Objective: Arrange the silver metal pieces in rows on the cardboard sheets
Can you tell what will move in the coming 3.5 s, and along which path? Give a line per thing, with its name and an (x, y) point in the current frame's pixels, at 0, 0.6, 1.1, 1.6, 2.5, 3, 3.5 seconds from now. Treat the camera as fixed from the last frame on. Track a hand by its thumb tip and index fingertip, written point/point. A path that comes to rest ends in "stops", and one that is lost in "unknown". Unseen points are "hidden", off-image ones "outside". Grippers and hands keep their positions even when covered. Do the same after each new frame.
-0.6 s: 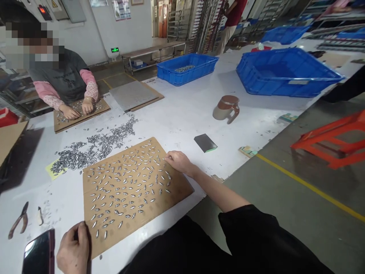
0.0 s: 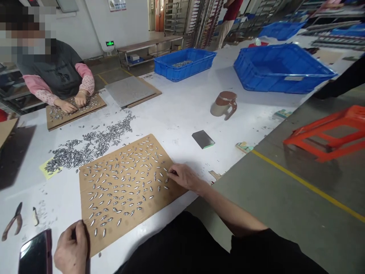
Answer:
left hand: (81, 222)/(81, 225) (79, 225)/(82, 226) (67, 221)/(69, 222) (75, 212)/(77, 214) (75, 216)/(80, 215) (78, 217)/(83, 216) (80, 216)/(85, 216)
right hand: (169, 173)/(170, 174) (173, 177)/(174, 181) (153, 142)/(151, 143) (149, 140)/(149, 142) (130, 149)/(132, 151) (90, 176)/(92, 177) (91, 173)/(94, 173)

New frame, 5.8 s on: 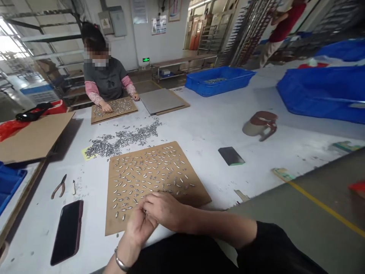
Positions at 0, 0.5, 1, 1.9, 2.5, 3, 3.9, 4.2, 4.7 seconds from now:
handful of silver metal pieces: hidden (169, 224) (157, 215) (155, 214) (157, 208) (159, 216) (166, 223) (166, 222) (160, 225)
right hand: (148, 215)/(146, 214) (177, 209)/(173, 212) (183, 170)/(180, 171) (176, 177)/(178, 180) (172, 209)/(171, 211) (177, 181)/(174, 182) (170, 219)/(169, 223) (175, 202)/(173, 207) (175, 186)/(175, 190)

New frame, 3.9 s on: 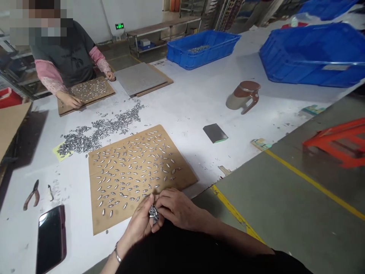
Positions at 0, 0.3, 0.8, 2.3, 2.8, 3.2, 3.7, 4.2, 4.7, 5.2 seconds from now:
handful of silver metal pieces: (153, 214) (153, 213) (147, 218) (149, 215) (150, 220) (155, 225) (146, 231) (154, 224) (148, 225) (145, 227)
left hand: (154, 194)/(160, 199) (156, 199)/(159, 201) (152, 200)/(151, 204) (152, 202)/(155, 200) (153, 201)/(158, 206) (156, 206)/(164, 216) (152, 213)/(154, 218) (152, 201)/(161, 204) (154, 205)/(156, 213) (152, 209)/(154, 217)
right hand: (158, 208)/(157, 212) (161, 191)/(160, 195) (161, 173)/(162, 177) (167, 188)/(166, 189) (164, 195)/(162, 195) (160, 213)/(159, 215) (158, 192)/(157, 194) (155, 216)/(155, 219) (158, 194)/(158, 199) (159, 182)/(160, 184)

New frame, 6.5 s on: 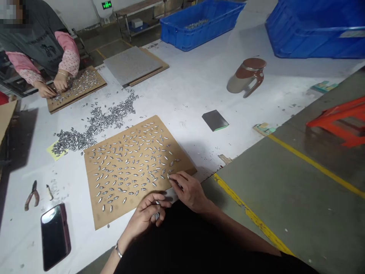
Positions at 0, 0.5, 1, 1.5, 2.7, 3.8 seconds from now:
handful of silver metal pieces: (156, 216) (156, 219) (154, 218) (157, 214) (172, 210) (162, 208)
left hand: (161, 207)/(164, 198) (161, 212)/(166, 202) (159, 204)/(163, 202) (156, 191)/(163, 192) (166, 188)/(176, 190) (168, 196)/(171, 196)
right hand: (171, 182)/(167, 182) (161, 196)/(160, 199) (164, 184)/(160, 186) (158, 208)/(157, 208) (173, 204)/(174, 209) (181, 168)/(177, 168)

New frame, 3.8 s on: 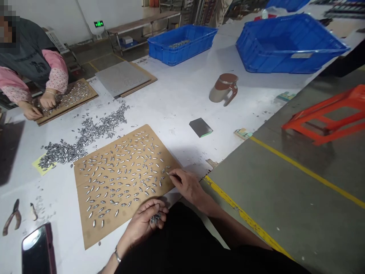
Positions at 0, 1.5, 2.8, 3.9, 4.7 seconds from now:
handful of silver metal pieces: (155, 219) (163, 214) (155, 215) (158, 216) (160, 220)
left hand: (160, 205)/(163, 205) (165, 208)/(165, 204) (160, 202)/(165, 199) (162, 202)/(169, 201) (156, 196)/(167, 188)
right hand: (172, 175)/(169, 176) (169, 161)/(167, 161) (172, 173)/(173, 176) (175, 166)/(174, 170) (160, 213)/(162, 214)

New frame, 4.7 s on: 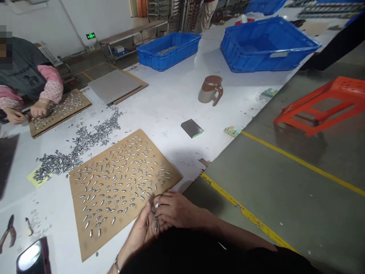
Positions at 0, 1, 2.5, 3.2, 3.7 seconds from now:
handful of silver metal pieces: (156, 224) (145, 227) (146, 225) hidden hidden
left hand: (150, 200)/(162, 192) (147, 207)/(152, 214) (146, 208)/(148, 219) (144, 209)/(151, 213) (144, 208)/(150, 212)
right hand: (156, 218)/(159, 218) (157, 168)/(157, 171) (152, 213)/(151, 213) (157, 175)/(157, 177) (151, 173)/(153, 176)

